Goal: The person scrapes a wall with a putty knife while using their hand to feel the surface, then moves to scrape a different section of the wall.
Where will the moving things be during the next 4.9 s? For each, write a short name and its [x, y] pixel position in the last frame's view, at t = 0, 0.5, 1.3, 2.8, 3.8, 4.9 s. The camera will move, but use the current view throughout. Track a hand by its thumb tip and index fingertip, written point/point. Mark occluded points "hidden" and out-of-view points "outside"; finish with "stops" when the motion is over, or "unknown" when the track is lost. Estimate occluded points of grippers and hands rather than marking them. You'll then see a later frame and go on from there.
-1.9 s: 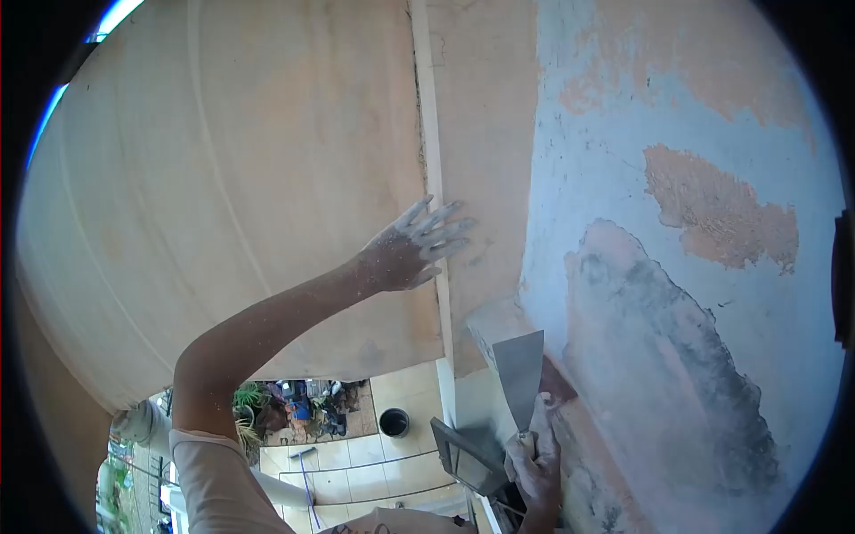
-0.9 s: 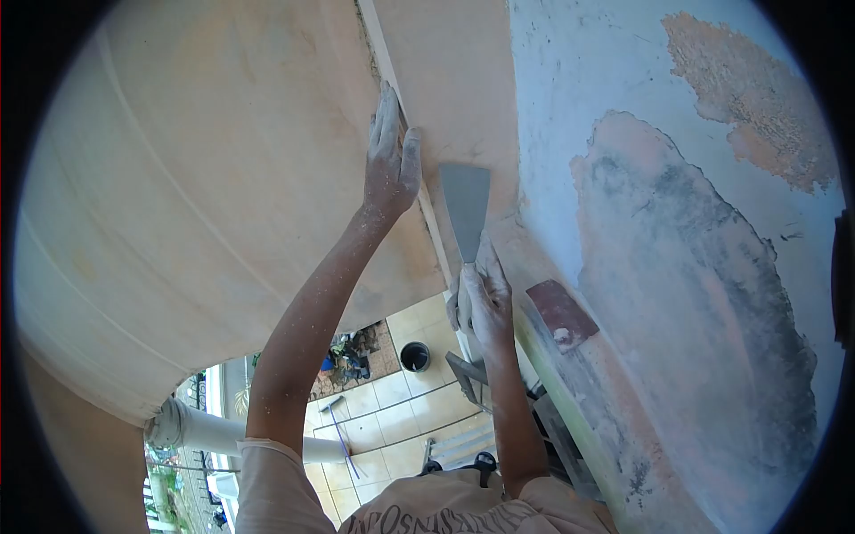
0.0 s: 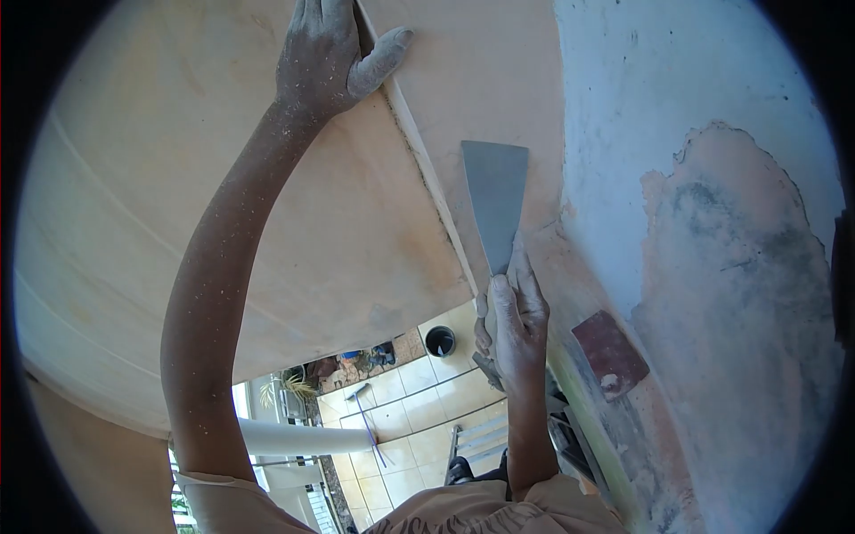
metal putty knife with wooden handle: [497, 238] [500, 247] [531, 235] [302, 69] [311, 35] [321, 16]
left hand: [405, 37]/outside [405, 26]/outside [196, 152]/[165, 119] [186, 166]/[167, 137] [179, 175]/[163, 156] [184, 174]/[167, 152]
right hand: [498, 282]/[514, 240] [497, 289]/[514, 253] [509, 311]/[557, 243] [334, 149]/[323, 83] [329, 59]/[315, 4] [343, 66]/[351, 10]

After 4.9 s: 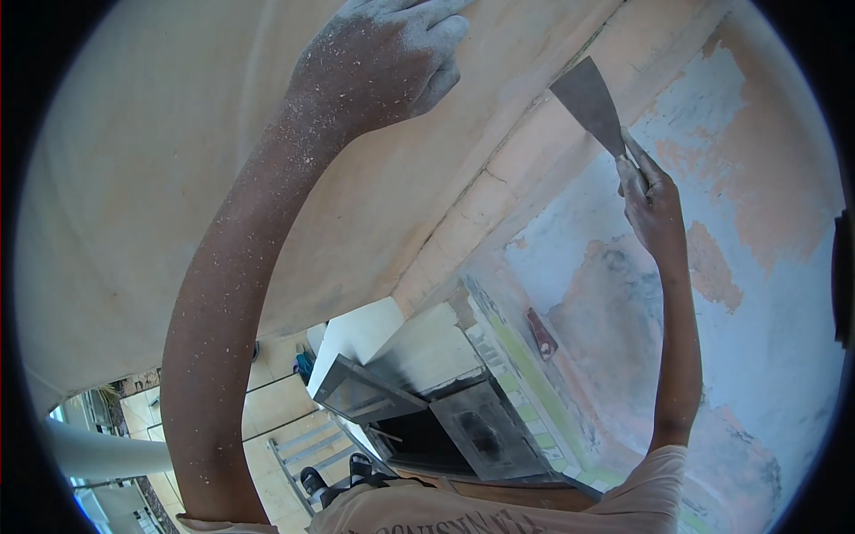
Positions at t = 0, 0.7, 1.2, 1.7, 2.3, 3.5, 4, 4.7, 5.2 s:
metal putty knife with wooden handle: [608, 131] [687, 75] [668, 64] [630, 77] [638, 97] hidden hidden [413, 372] [470, 387]
right hand: [614, 173]/[615, 144] [694, 106]/[694, 86] [671, 97]/[676, 81] [633, 125]/[641, 98] [632, 146]/[646, 112] unknown

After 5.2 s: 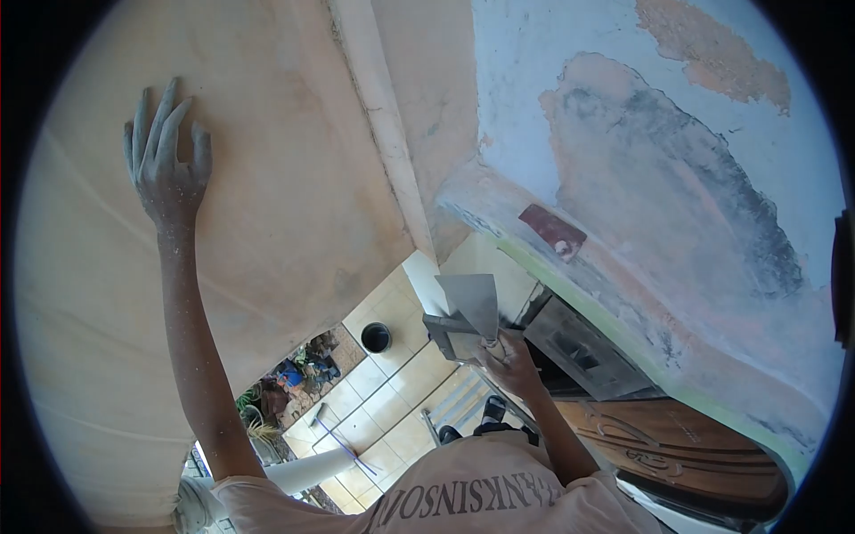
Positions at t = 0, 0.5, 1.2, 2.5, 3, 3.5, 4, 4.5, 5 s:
metal putty knife with wooden handle: [482, 322] [459, 267] [437, 215] [440, 212] [430, 210] [435, 194] [438, 192] [441, 180] [439, 194]
left hand: [191, 120]/[191, 95] [280, 98]/[291, 50] [362, 76]/[365, 7] [364, 79]/[369, 11] [360, 81]/[362, 14] [363, 82]/[364, 11] stops
right hand: [475, 352]/[477, 342] [467, 307]/[468, 275] [437, 266]/[446, 227] [449, 236]/[424, 227] [441, 230]/[418, 239] [439, 209]/[429, 233] [446, 207]/[438, 242] [451, 191]/[439, 228] [446, 208]/[445, 244]

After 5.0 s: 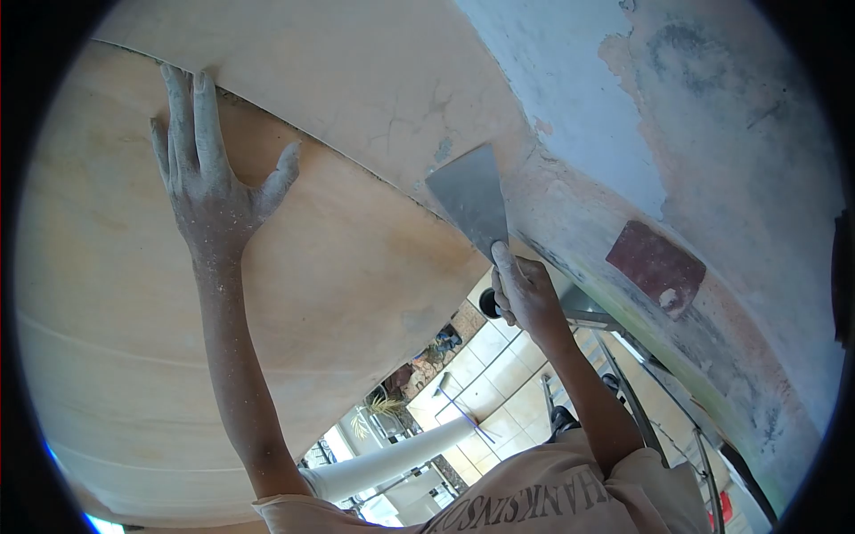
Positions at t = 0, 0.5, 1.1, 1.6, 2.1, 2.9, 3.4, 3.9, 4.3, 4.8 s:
metal putty knife with wooden handle: [488, 230] [486, 229] [487, 234] [479, 239] [479, 242] [480, 250] [488, 252] [486, 246] [485, 243] [492, 250]
right hand: [499, 250]/[506, 299] [499, 249]/[511, 301] [492, 250]/[504, 295] [489, 255]/[500, 301] [491, 259]/[471, 268] [486, 251]/[462, 255] [493, 256]/[473, 259] stops

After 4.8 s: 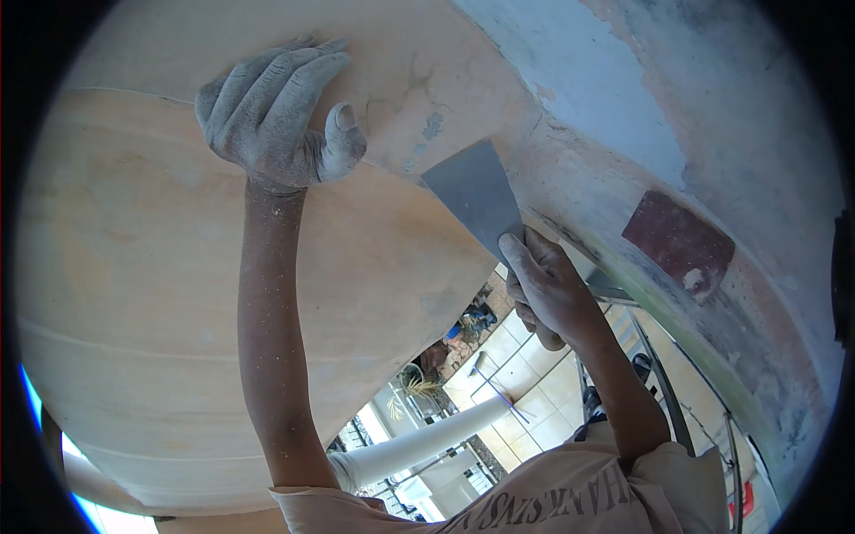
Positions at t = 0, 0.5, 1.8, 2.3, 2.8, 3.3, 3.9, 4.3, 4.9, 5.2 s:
metal putty knife with wooden handle: [498, 228] [488, 219] [496, 218] [498, 222] [494, 216] [502, 223] [498, 223] [487, 211] [478, 234] [474, 223]
right hand: [504, 239]/[485, 238] [496, 229]/[484, 240] [502, 229]/[489, 244] [503, 236]/[497, 245] [502, 234]/[497, 247] [507, 238]/[508, 251] [500, 234]/[499, 242] [493, 231]/[480, 240] [482, 234]/[468, 241] [469, 238]/[465, 258]

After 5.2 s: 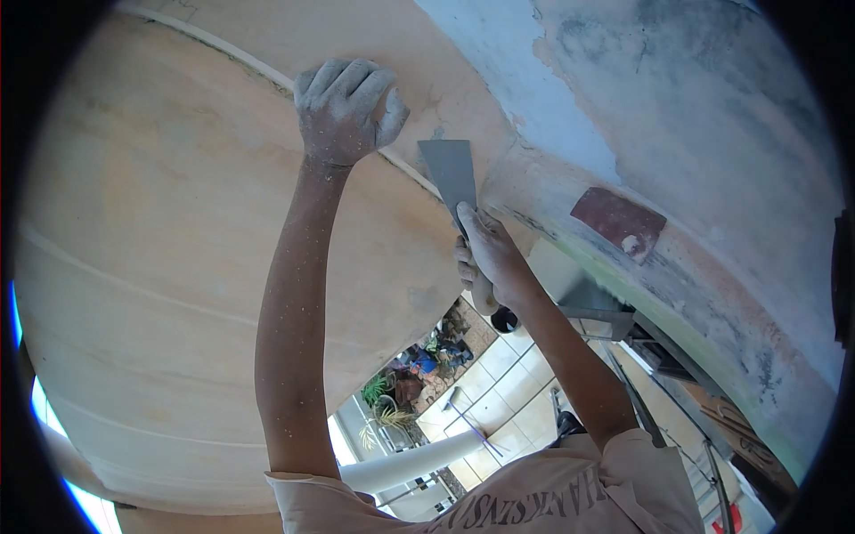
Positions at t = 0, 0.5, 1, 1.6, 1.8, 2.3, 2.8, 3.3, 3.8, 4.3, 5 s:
metal putty knife with wooden handle: [461, 204] [599, 295] [720, 299] [766, 271] [775, 267] [780, 263] [789, 275] [784, 261] hidden [806, 149] [801, 133]
left hand: [392, 89]/[391, 82] [500, 240]/[496, 210] [713, 314]/[720, 296] [764, 296]/[768, 282] [766, 294]/[770, 280] [764, 294]/[759, 297] [766, 306]/[748, 314] [766, 298]/[759, 298] unknown
right hand: [457, 213]/[453, 232] [583, 332]/[607, 264] [693, 334]/[732, 287] [716, 333]/[755, 288] [719, 333]/[758, 286] [724, 324]/[750, 290] [724, 330]/[749, 299] [730, 330]/[752, 300] [786, 346]/[791, 254] [785, 287]/[768, 210] [799, 251]/[758, 200]

